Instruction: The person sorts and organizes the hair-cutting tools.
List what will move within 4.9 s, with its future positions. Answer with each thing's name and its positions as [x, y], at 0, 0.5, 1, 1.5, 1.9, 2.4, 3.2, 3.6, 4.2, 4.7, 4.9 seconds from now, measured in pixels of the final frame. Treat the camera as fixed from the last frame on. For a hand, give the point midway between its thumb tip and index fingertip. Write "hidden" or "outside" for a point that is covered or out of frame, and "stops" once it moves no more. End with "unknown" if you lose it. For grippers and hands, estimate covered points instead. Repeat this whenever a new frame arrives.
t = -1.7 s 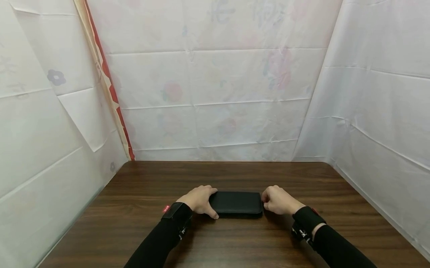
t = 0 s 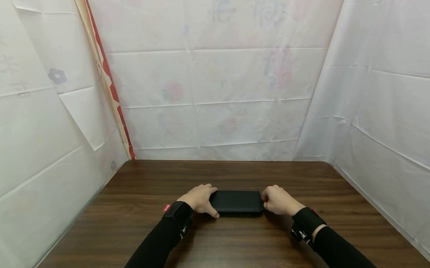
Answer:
right hand: [260, 206] [262, 208] [261, 209] [261, 210] [261, 212] [261, 214] [259, 217] [259, 217] [255, 220] stops

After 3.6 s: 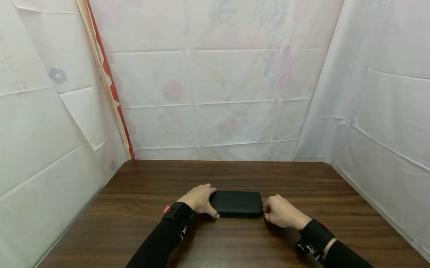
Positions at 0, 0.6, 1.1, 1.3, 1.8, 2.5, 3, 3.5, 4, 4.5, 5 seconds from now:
right hand: [259, 217] [255, 220] [255, 221] [255, 222] [254, 222] [247, 223] [245, 222] [243, 223] [241, 223] [240, 223] [235, 222]

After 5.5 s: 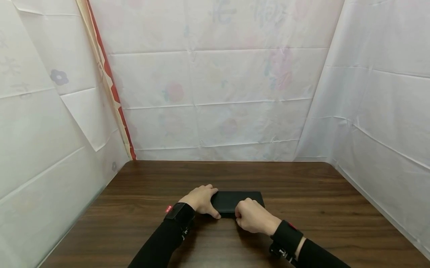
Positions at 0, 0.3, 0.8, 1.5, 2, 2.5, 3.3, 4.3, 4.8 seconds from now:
left hand: [213, 204] [213, 204] [213, 204] [216, 207] [226, 221] [230, 222] [229, 223] [230, 220] [230, 218]
right hand: [231, 223] [233, 224] [234, 225] [236, 226] [237, 226] [237, 227] [240, 204] stops

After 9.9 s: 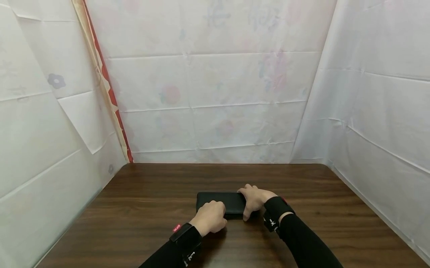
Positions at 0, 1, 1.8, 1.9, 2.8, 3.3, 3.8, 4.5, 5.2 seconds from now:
left hand: [218, 223] [214, 223] [212, 223] [211, 223] [210, 223] [209, 223] [206, 223] [204, 223] [203, 223]

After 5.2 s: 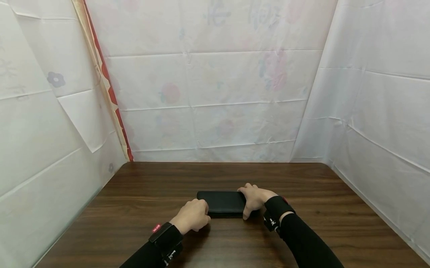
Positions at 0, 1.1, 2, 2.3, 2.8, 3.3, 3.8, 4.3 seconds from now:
left hand: [202, 222] [201, 221] [196, 220] [194, 220] [192, 218] [190, 217] stops

